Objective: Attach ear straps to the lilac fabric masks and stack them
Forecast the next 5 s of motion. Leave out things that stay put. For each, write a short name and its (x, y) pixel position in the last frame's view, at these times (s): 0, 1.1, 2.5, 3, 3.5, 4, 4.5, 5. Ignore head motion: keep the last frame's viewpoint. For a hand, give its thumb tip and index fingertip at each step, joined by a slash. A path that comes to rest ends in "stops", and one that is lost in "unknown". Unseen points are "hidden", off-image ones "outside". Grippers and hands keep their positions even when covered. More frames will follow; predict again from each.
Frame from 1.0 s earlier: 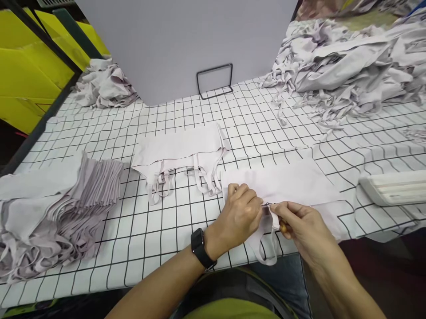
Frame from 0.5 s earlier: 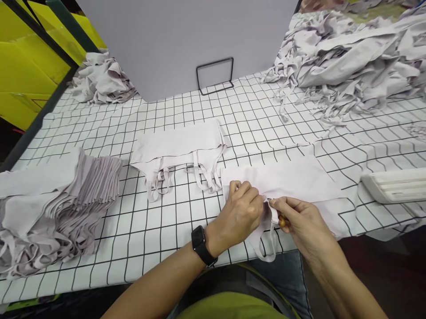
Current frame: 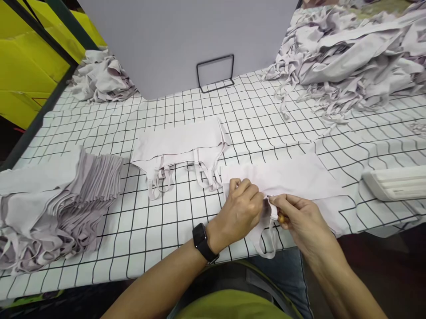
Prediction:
lilac fabric piece with straps: (286, 186) (285, 186) (303, 205) hidden hidden (162, 165) (178, 140) (167, 138)
left hand: (260, 198)/(258, 205) (260, 199)/(256, 207) (227, 172)/(228, 173) (196, 142)/(203, 123) unknown
right hand: (264, 198)/(279, 213) (259, 199)/(274, 216) (334, 152)/(337, 154) unknown

